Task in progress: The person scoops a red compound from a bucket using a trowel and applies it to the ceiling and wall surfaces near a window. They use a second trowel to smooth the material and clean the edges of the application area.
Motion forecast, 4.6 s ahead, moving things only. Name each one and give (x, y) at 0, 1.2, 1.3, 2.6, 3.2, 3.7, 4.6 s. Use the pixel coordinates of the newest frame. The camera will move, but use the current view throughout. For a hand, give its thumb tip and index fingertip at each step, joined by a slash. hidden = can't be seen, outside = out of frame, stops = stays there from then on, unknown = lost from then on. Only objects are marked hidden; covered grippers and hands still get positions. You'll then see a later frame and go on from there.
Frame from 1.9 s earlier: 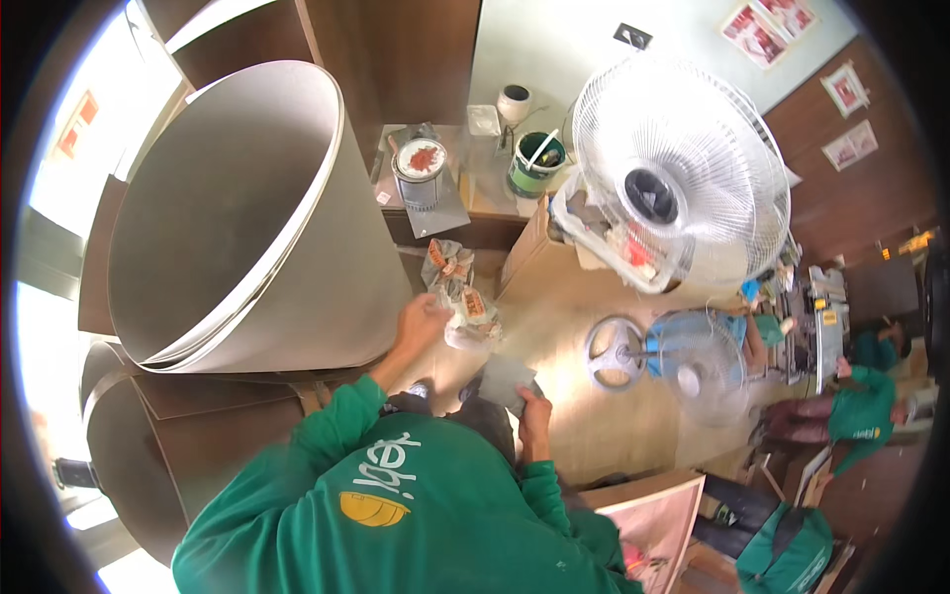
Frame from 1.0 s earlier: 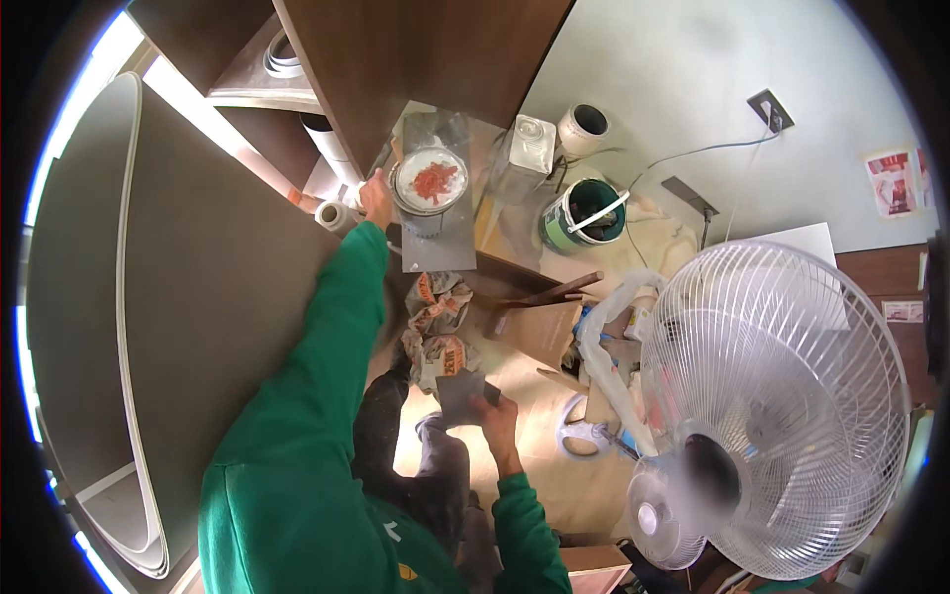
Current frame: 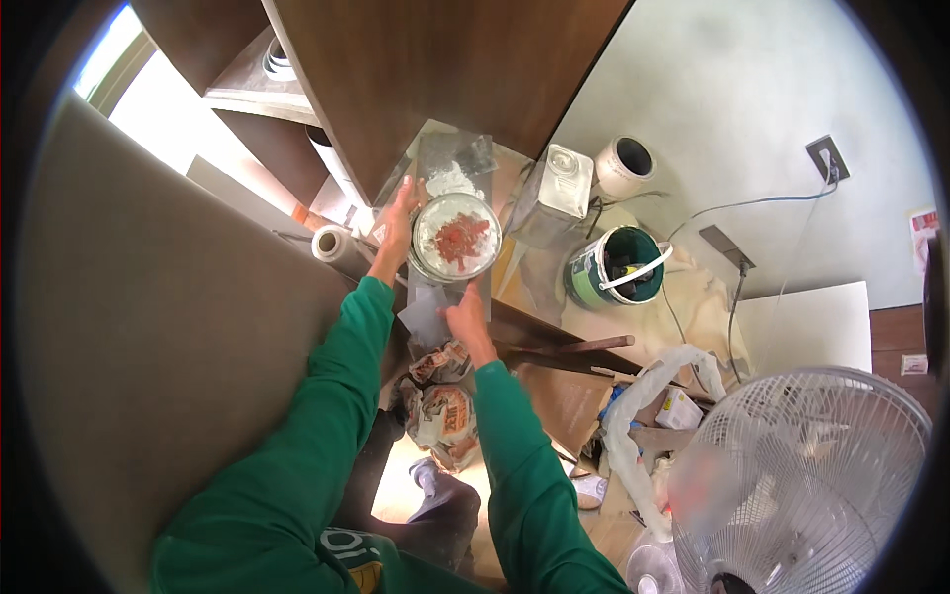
metal can of filler: (450, 267) (456, 547) (458, 559) outside outside hidden hidden
round lid with red paste: (457, 236) (507, 553) (508, 566) outside outside hidden hidden
left hand: (406, 178)/(417, 182) (542, 531)/(537, 524) (548, 546)/(542, 544) outside unknown
right hand: (439, 306)/(482, 266) (430, 565)/(490, 566) (433, 578)/(492, 581) outside outside unknown

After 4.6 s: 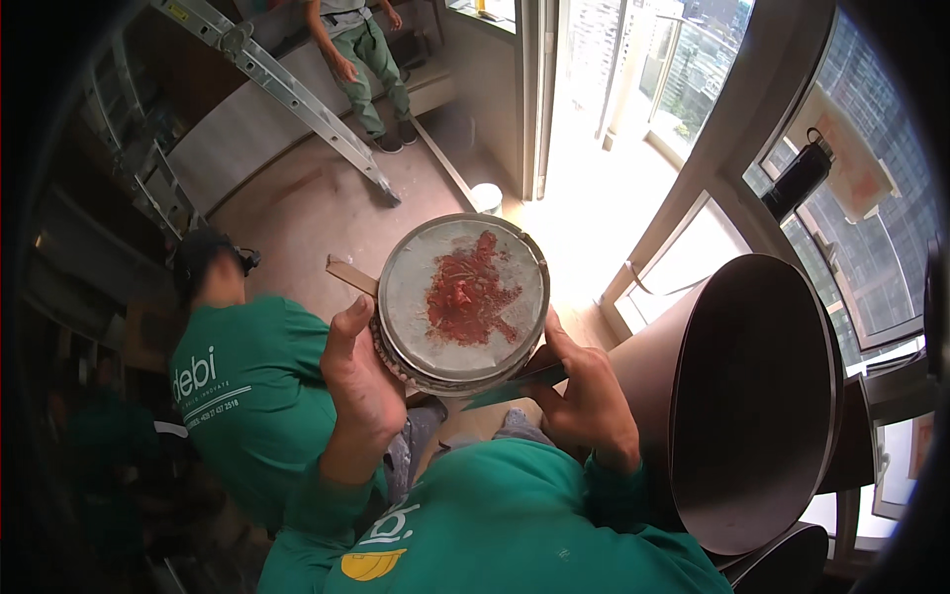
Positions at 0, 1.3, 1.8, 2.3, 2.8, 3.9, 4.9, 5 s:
metal can of filler: (459, 349) (434, 186) (433, 152) (432, 187) (432, 195) (435, 161) stops
round lid with red paste: (463, 298) (441, 156) (421, 164) (422, 199) stops
wooden stir stick: (352, 276) (384, 148) (369, 195) (381, 233) hidden (396, 159) hidden hidden
flat metal scraper blade: (515, 386) (477, 203) (480, 169) hidden hidden (463, 140) (416, 37) (424, 33)
flat metal scraper blade: hidden hidden hidden hidden hidden (458, 153) (410, 34) (430, 35)
left hand: (351, 297)/(399, 279) (390, 147)/(405, 149) (383, 175)/(385, 175) (385, 215)/(383, 218) (398, 217)/(402, 214) (448, 154)/(453, 165) (405, 30)/(406, 38) (409, 29)/(412, 38)
right hand: (531, 386)/(542, 304) (481, 200)/(475, 172) (486, 168)/(453, 144) (480, 194)/(446, 180) (466, 207)/(454, 207) (464, 134)/(461, 143) (412, 32)/(408, 39) (414, 28)/(411, 35)

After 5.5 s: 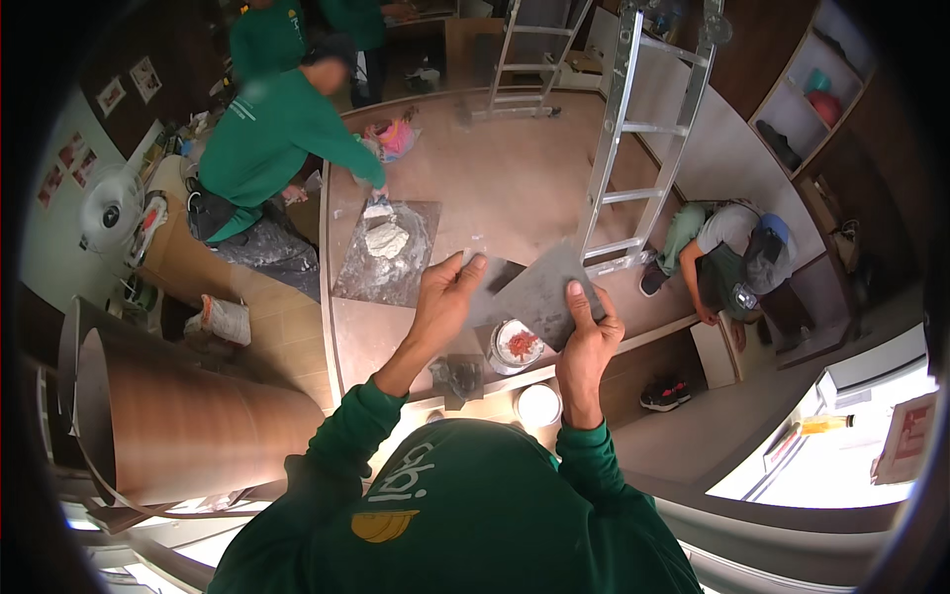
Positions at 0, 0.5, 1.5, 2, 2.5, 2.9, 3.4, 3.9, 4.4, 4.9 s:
flat metal scraper blade: (551, 294) (525, 294) (487, 341) (500, 340) (478, 323) (440, 315) (431, 298) (385, 321) (384, 388) (484, 418)
flat metal scraper blade: (490, 290) (487, 317) (461, 383) (368, 329) (396, 308) (384, 299) (413, 335) (366, 352) (345, 411) (333, 441)
left hand: (484, 264)/(477, 284) (496, 293)/(477, 293) (462, 353)/(454, 354) (330, 297)/(397, 293) (355, 302)/(382, 291) (397, 308)/(385, 290) (415, 344)/(415, 329) (354, 340)/(362, 332) (325, 394)/(339, 395) (316, 435)/(318, 426)
right hand: (569, 285)/(561, 284) (542, 274)/(540, 275) (493, 323)/(494, 323) (522, 314)/(518, 327) (502, 302)/(494, 304) (458, 297)/(457, 299) (431, 286)/(433, 287) (397, 322)/(389, 298) (400, 408)/(379, 398) (488, 405)/(484, 405)

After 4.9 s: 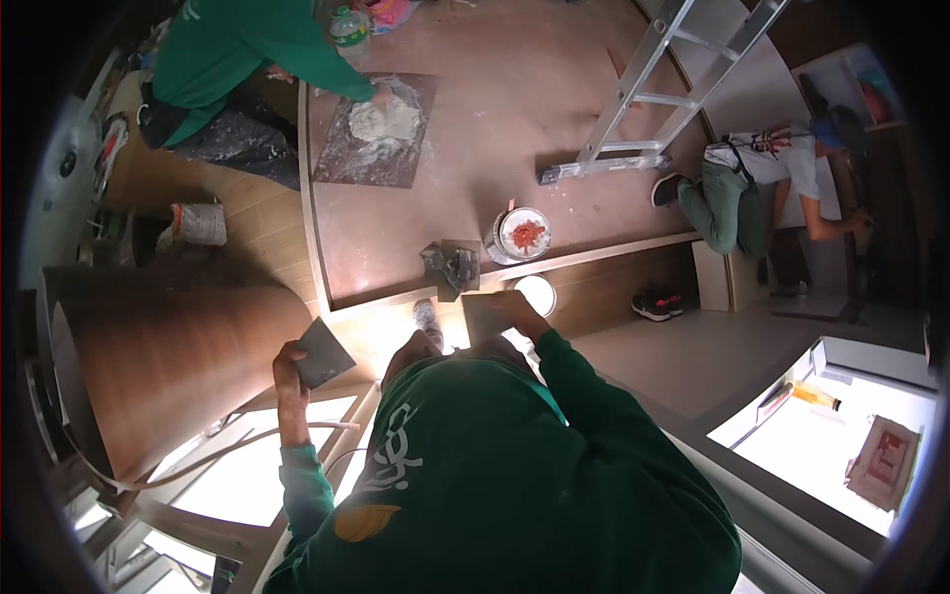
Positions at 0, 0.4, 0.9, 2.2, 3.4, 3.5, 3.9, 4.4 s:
round lid with red paste: (524, 233) (524, 233) (524, 233) (516, 245) (429, 246) (433, 246) (453, 225) (453, 225)
wooden stir stick: (511, 205) (511, 205) (511, 205) (511, 205) (511, 205) (511, 205) (514, 211) (524, 229)
flat metal scraper blade: (484, 316) (554, 401) (547, 338) (535, 300) (541, 328) (544, 328) (538, 294) (530, 274)
flat metal scraper blade: (322, 355) (421, 300) (483, 256) (473, 278) (424, 292) (423, 290) (491, 236) (498, 262)
left hand: (303, 350)/(305, 339) (424, 267)/(427, 272) (496, 223)/(494, 225) (484, 250)/(478, 259) (420, 268)/(417, 277) (424, 265)/(415, 276) (507, 211)/(504, 203) (519, 237)/(515, 229)
right hand: (490, 302)/(484, 302) (566, 390)/(568, 388) (565, 336)/(559, 341) (544, 299)/(539, 302) (551, 323)/(545, 330) (553, 323)/(548, 331) (546, 296)/(545, 299) (536, 274)/(535, 275)

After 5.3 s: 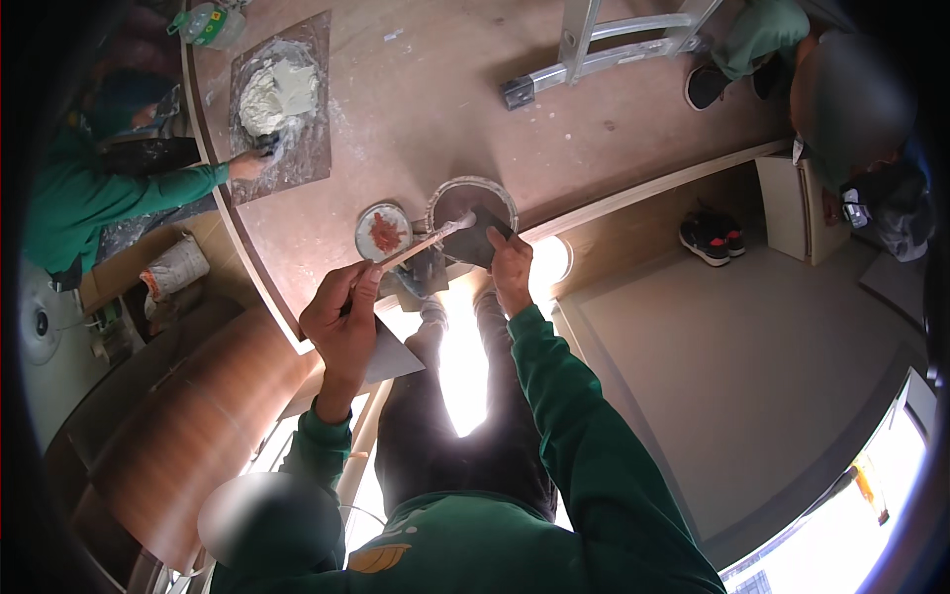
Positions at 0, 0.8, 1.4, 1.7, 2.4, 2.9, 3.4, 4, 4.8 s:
round lid with red paste: (384, 233) (384, 233) (397, 231) (367, 226) (469, 222) (461, 230) stops
wooden stir stick: (420, 247) (450, 215) (433, 187) stops
flat metal scraper blade: (475, 239) (478, 270) (517, 301) (500, 302) (536, 312) (537, 472) outside outside outside
flat metal scraper blade: (384, 353) (416, 267) (388, 281) (360, 289) (420, 273) (342, 342) outside outside outside
left hand: (373, 272)/(369, 263) (426, 200)/(417, 191) (385, 266)/(379, 267) (353, 256)/(357, 260) (415, 225)/(411, 241) (298, 326)/(313, 304) outside outside outside
right hand: (493, 236)/(487, 236) (497, 262)/(482, 255) (539, 291)/(523, 280) (526, 294)/(509, 282) (577, 311)/(559, 289) (585, 498)/(580, 465) outside outside outside

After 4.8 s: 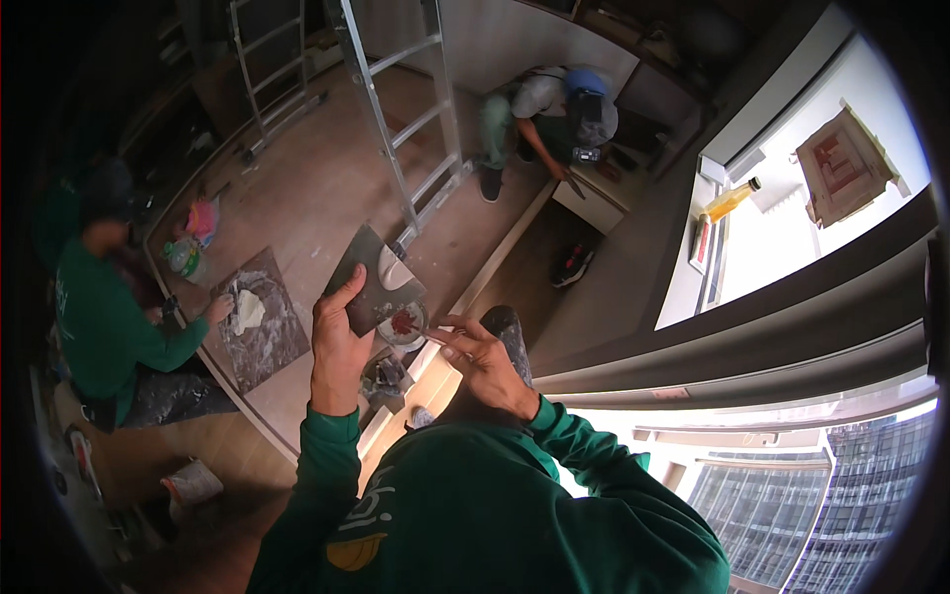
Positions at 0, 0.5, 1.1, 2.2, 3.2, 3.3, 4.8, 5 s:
flat metal scraper blade: (444, 337) (474, 298) (459, 331) (420, 323) (425, 318) (424, 314) (425, 325) (425, 318)
flat metal scraper blade: (371, 281) (435, 315) (336, 364) (331, 480) (316, 450) (321, 436) (352, 453) (348, 437)
left hand: (354, 267)/(366, 254) (419, 296)/(432, 290) (312, 358)/(327, 348) (309, 482)/(314, 471) (300, 451)/(307, 440) (305, 438)/(313, 428) (339, 455)/(346, 450) (336, 437)/(342, 432)
right hand: (449, 340)/(436, 321) (470, 292)/(449, 300) (464, 317)/(463, 313) (421, 333)/(412, 322) (419, 323)/(414, 318) (419, 319)/(413, 314) (426, 333)/(413, 327) (424, 321)/(414, 316)

